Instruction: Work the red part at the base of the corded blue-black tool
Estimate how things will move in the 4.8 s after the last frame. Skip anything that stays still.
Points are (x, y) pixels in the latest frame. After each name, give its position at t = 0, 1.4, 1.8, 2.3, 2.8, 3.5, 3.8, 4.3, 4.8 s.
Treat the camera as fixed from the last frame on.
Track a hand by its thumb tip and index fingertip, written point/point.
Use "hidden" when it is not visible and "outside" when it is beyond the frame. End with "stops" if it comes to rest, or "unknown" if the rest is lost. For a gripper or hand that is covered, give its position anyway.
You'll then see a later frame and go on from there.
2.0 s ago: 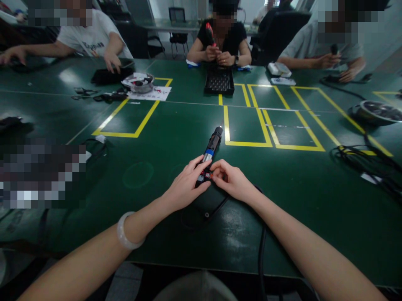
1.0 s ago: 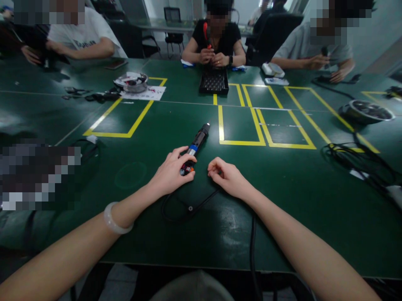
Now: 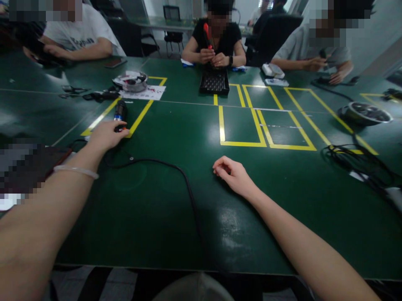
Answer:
corded blue-black electric screwdriver: (119, 115) (208, 153) stops
left hand: (132, 130)/(125, 125) (206, 175)/(207, 157) (199, 183)/(202, 158) (199, 186)/(203, 164) (200, 179)/(202, 177) (196, 178)/(203, 173) (195, 178)/(201, 173) (194, 176)/(200, 174) (194, 176)/(199, 175)
right hand: (217, 170)/(215, 170) (211, 181)/(203, 174) (206, 181)/(205, 179) (206, 176)/(210, 178) (207, 174)/(211, 178) (208, 172)/(210, 174) (208, 181)/(209, 176) (206, 182)/(207, 179) (208, 182)/(205, 177)

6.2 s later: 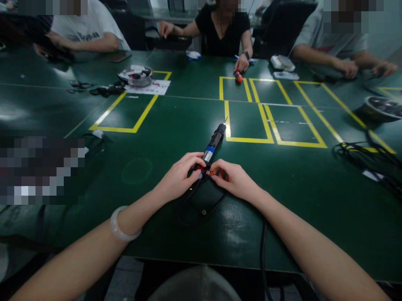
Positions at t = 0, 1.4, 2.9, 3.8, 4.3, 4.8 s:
corded blue-black electric screwdriver: (211, 150) (209, 148) (129, 113) (206, 148) stops
left hand: (199, 171)/(205, 169) (205, 173)/(209, 162) (140, 131)/(135, 125) (212, 174)/(209, 165) (208, 179)/(209, 159) (208, 179)/(208, 158)
right hand: (213, 178)/(211, 176) (219, 170)/(215, 169) (222, 166)/(218, 167) (212, 173)/(211, 170) (214, 172)/(215, 172) (215, 171)/(217, 170)

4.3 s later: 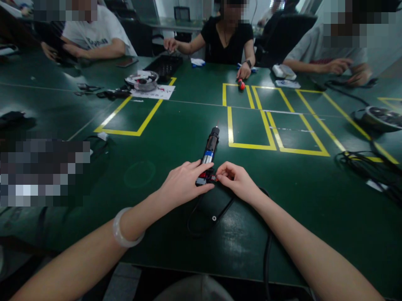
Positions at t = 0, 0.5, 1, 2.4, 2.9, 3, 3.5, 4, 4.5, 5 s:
left hand: (211, 185)/(212, 164) (211, 184)/(211, 163) (208, 185)/(210, 163) (205, 176)/(203, 174) (203, 174)/(204, 171) (203, 174)/(206, 165) (202, 174)/(208, 162) stops

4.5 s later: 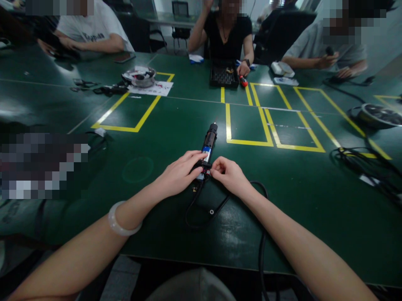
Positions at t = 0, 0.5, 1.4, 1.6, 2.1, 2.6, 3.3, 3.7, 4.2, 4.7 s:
corded blue-black electric screwdriver: (207, 149) (207, 149) (207, 149) (206, 149) (185, 138) (159, 126) (128, 111) (149, 123) (203, 147) (209, 150)
left hand: (201, 168)/(208, 156) (203, 169)/(208, 156) (213, 175)/(211, 163) (210, 174)/(211, 162) (189, 161)/(189, 148) unknown
right hand: (212, 172)/(214, 172) (210, 172)/(214, 172) (216, 171)/(213, 168) (216, 171)/(212, 168) (220, 169)/(216, 167) (220, 169)/(216, 170) (219, 170)/(215, 172) (219, 167)/(215, 168) (212, 170)/(213, 169) (214, 171)/(216, 171)

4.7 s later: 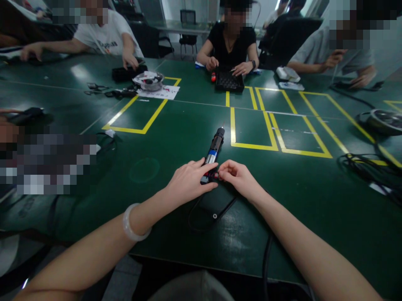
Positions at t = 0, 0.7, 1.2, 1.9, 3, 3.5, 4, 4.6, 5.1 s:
corded blue-black electric screwdriver: (214, 153) (214, 153) (213, 153) (214, 153) (213, 153) (197, 144) (151, 120) (138, 115) (155, 125)
left hand: (215, 184)/(216, 164) (210, 179)/(214, 169) (208, 175)/(211, 173) (216, 185)/(216, 160) (217, 179)/(218, 167) (197, 167)/(199, 157) (157, 135)/(156, 128) (147, 128)/(143, 122) (165, 139)/(162, 135)
right hand: (219, 174)/(220, 174) (218, 172)/(221, 173) (217, 172)/(221, 173) (216, 176)/(219, 175) (217, 175)/(217, 177) (226, 167)/(223, 167) stops

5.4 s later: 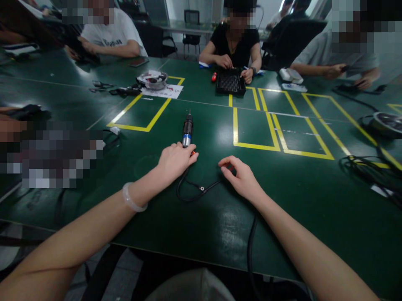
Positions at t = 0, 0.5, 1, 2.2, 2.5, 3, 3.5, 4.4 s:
corded blue-black electric screwdriver: (187, 137) (218, 152) (217, 152) (218, 152) (217, 152) (218, 152) (218, 152) (172, 131)
left hand: (197, 154)/(192, 149) (225, 179)/(219, 169) (223, 184)/(220, 166) (222, 182)/(220, 167) (222, 182)/(220, 167) (221, 182)/(222, 167) (222, 180)/(222, 167) (174, 151)/(174, 142)
right hand: (223, 169)/(219, 167) (222, 175)/(224, 172) (226, 173)/(227, 173) (221, 175)/(224, 174) (221, 176)/(224, 175) (221, 175)/(224, 175) (221, 174)/(223, 176) (228, 166)/(227, 168)

